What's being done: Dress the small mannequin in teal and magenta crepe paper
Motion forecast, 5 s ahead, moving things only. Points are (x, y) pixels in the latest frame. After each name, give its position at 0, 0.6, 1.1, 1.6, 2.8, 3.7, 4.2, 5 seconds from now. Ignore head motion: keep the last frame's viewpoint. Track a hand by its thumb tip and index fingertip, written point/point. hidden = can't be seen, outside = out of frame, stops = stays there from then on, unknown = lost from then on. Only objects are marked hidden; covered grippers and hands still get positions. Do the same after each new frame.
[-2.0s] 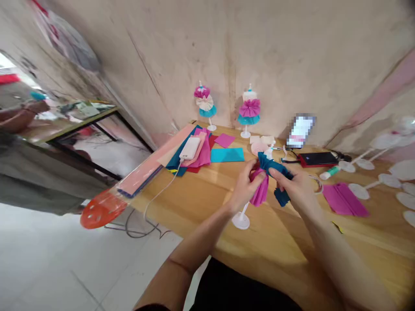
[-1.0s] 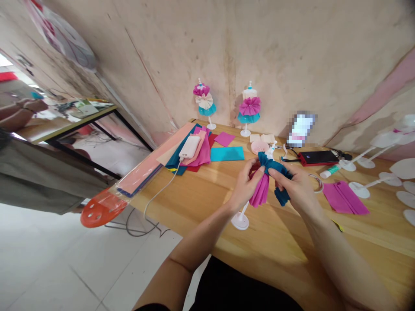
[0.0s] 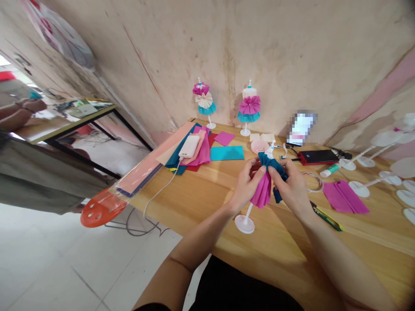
left hand: (265, 168)/(266, 159) (268, 170)/(267, 159) (269, 170)/(268, 161) (264, 167)/(265, 160) (266, 168)/(267, 161) (266, 169)/(268, 164) (271, 172)/(272, 171) (265, 168)/(266, 160)
right hand: (271, 169)/(274, 170) (272, 168)/(282, 162) (281, 162)/(283, 167) (272, 169)/(275, 173) (271, 169)/(274, 168) (272, 168)/(277, 170) (273, 167)/(280, 169) (280, 166)/(284, 164)

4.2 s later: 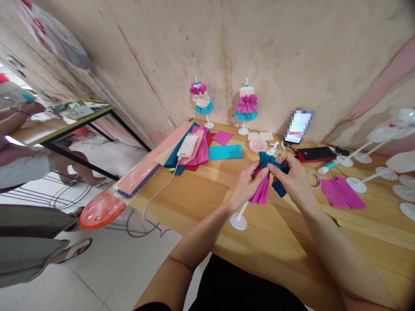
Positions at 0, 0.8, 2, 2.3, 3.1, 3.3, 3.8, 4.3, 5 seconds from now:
left hand: (269, 170)/(270, 168) (263, 165)/(264, 158) (264, 167)/(263, 160) (264, 167)/(263, 160) (264, 167)/(263, 161) (264, 167)/(263, 161) (265, 167)/(264, 162) (265, 167)/(262, 165) (272, 172)/(268, 169)
right hand: (271, 165)/(278, 166) (277, 163)/(282, 162) (271, 169)/(271, 170) (271, 168)/(273, 170) (271, 168)/(270, 169) (270, 169)/(270, 169) (271, 168)/(275, 168) (270, 167)/(276, 166) (283, 159)/(284, 166)

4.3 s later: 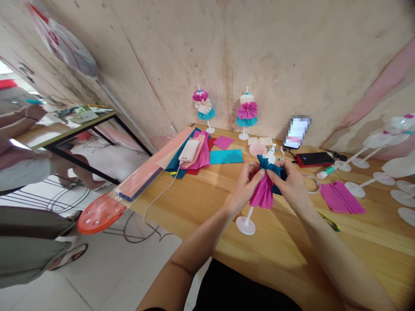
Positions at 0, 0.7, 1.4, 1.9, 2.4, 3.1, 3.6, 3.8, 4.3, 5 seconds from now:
left hand: (264, 171)/(261, 169) (272, 176)/(267, 173) (261, 171)/(260, 170) (265, 171)/(261, 171) (264, 171)/(261, 171) (267, 173)/(263, 171) (272, 177)/(267, 174) (273, 178)/(269, 175) (267, 172)/(263, 172) (266, 172)/(262, 172)
right hand: (269, 171)/(275, 170) (282, 164)/(283, 170) (271, 172)/(274, 176) (269, 173)/(273, 176) (270, 172)/(275, 175) (270, 172)/(274, 172) (272, 170)/(283, 168) (282, 163)/(283, 172) (271, 172)/(279, 169) (272, 173)/(272, 176)

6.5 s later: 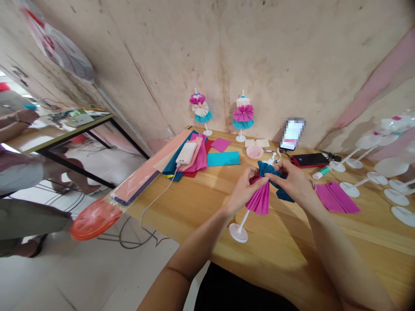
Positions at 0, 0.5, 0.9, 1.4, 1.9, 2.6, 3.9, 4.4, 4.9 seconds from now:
left hand: (268, 179)/(262, 175) (263, 175)/(261, 174) (257, 170)/(259, 171) (260, 172)/(261, 172) stops

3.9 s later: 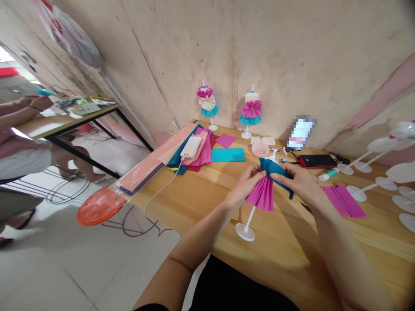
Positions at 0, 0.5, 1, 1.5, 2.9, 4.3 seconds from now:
left hand: (266, 172)/(264, 172) (268, 172)/(265, 172) (269, 172)/(266, 172) (270, 174)/(267, 173) (274, 177)/(270, 176) (269, 173)/(268, 172)
right hand: (273, 175)/(278, 177) (275, 172)/(276, 172) (273, 173)/(276, 175) (273, 174)/(279, 177) (282, 168)/(285, 173) (276, 175)/(278, 167)

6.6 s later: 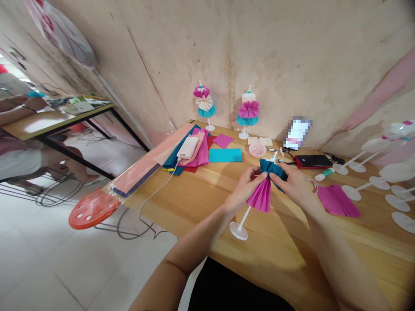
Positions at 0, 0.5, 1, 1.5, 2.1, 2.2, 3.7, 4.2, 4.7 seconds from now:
small white mannequin with magenta paper skirt: (259, 194) (260, 194) (260, 193) (260, 193) (260, 194) (259, 194) hidden (261, 185) (265, 196)
right hand: (271, 174)/(278, 177) (272, 174)/(280, 177) (272, 174)/(278, 177) (271, 174)/(276, 177) (271, 174)/(276, 177) (272, 174)/(276, 177) (257, 205)/(270, 180) (269, 180)/(274, 175) (282, 172)/(283, 176)

